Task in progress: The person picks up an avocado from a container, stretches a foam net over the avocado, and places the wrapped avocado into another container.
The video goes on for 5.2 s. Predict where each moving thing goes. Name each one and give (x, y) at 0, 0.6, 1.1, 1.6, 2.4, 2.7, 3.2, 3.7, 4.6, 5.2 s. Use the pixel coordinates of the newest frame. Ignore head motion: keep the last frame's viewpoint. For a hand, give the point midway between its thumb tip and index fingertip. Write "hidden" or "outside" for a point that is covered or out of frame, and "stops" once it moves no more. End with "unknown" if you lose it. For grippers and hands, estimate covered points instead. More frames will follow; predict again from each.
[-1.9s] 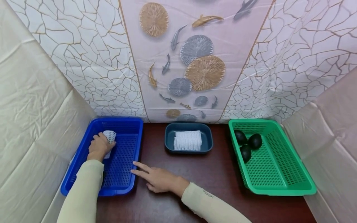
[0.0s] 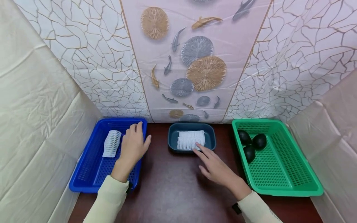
dark green avocado: (250, 154) (250, 154) (250, 154) (250, 154) (250, 154) (250, 154) (251, 157) (252, 157) (258, 151) (256, 143)
left hand: (150, 128) (175, 143) (184, 149) stops
right hand: (199, 157) (216, 152) (236, 144) (248, 138) (256, 145) (254, 144) (252, 146) (253, 148) (258, 146) (256, 139)

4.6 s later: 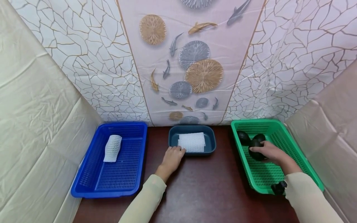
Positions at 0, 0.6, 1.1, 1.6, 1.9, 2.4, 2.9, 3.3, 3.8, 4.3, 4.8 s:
dark green avocado: (257, 151) (254, 142) (240, 144) (224, 153) (215, 159) (208, 166) (207, 169) (207, 170) (206, 170) (208, 168) (208, 167)
right hand: (257, 146) (254, 139) (239, 142) (224, 151) (215, 157) (210, 164) (209, 167) (210, 169) (208, 168) (209, 166) (210, 165)

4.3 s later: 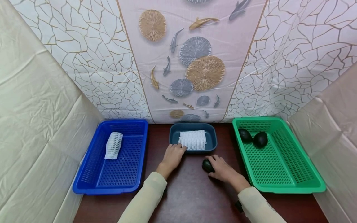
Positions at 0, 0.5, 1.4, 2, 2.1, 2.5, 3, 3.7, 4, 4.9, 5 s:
white foam net sleeve: (192, 141) (192, 141) (192, 141) (195, 140) (195, 140) (195, 140) (195, 140) (195, 138) (197, 139) (200, 140) (200, 140)
left hand: (187, 149) (187, 150) (190, 140) (191, 138) (191, 138) (191, 138) (191, 138) (191, 136) (192, 136) (199, 136) (201, 136)
right hand: (210, 165) (211, 163) (210, 146) (205, 138) (205, 138) (207, 138) (209, 136) (212, 136) (212, 136) (210, 138) (209, 138)

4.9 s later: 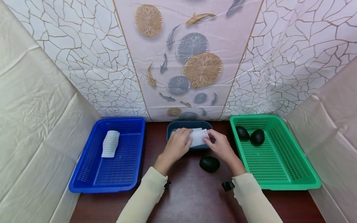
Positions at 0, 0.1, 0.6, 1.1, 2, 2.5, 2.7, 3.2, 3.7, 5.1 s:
white foam net sleeve: (197, 138) (197, 138) (198, 141) (195, 145) (198, 145) (199, 145) (198, 147) (194, 150) (195, 146) (195, 144)
left hand: (196, 134) (198, 134) (200, 135) (196, 132) (199, 138) (200, 140) (199, 139) (195, 138) (198, 140) (197, 143)
right hand: (207, 136) (207, 136) (205, 139) (204, 148) (206, 146) (205, 142) (205, 146) (205, 152) (207, 146) (212, 151)

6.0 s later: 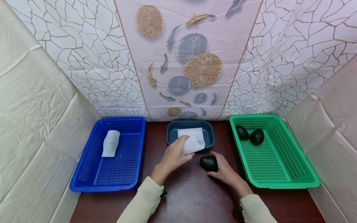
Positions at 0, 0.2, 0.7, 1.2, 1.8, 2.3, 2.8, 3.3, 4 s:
dark green avocado: (209, 164) (209, 164) (209, 163) (211, 158) (216, 147) (214, 140) (208, 143) (205, 145) (202, 147)
right hand: (213, 161) (213, 161) (213, 161) (214, 157) (219, 146) (218, 140) (213, 143) (209, 145) (210, 146)

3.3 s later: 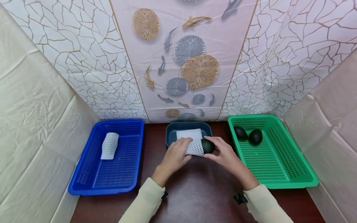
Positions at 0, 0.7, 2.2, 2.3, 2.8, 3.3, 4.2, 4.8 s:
dark green avocado: (204, 146) (201, 148) (199, 153) (199, 154) (200, 153) (199, 152) (198, 153) (193, 146)
white foam net sleeve: (194, 147) (195, 150) (198, 153) (199, 154) (200, 153) (199, 152) (199, 153) (195, 146)
left hand: (195, 146) (198, 148) (203, 149) (203, 149) (204, 149) (199, 151) (200, 150) (195, 145)

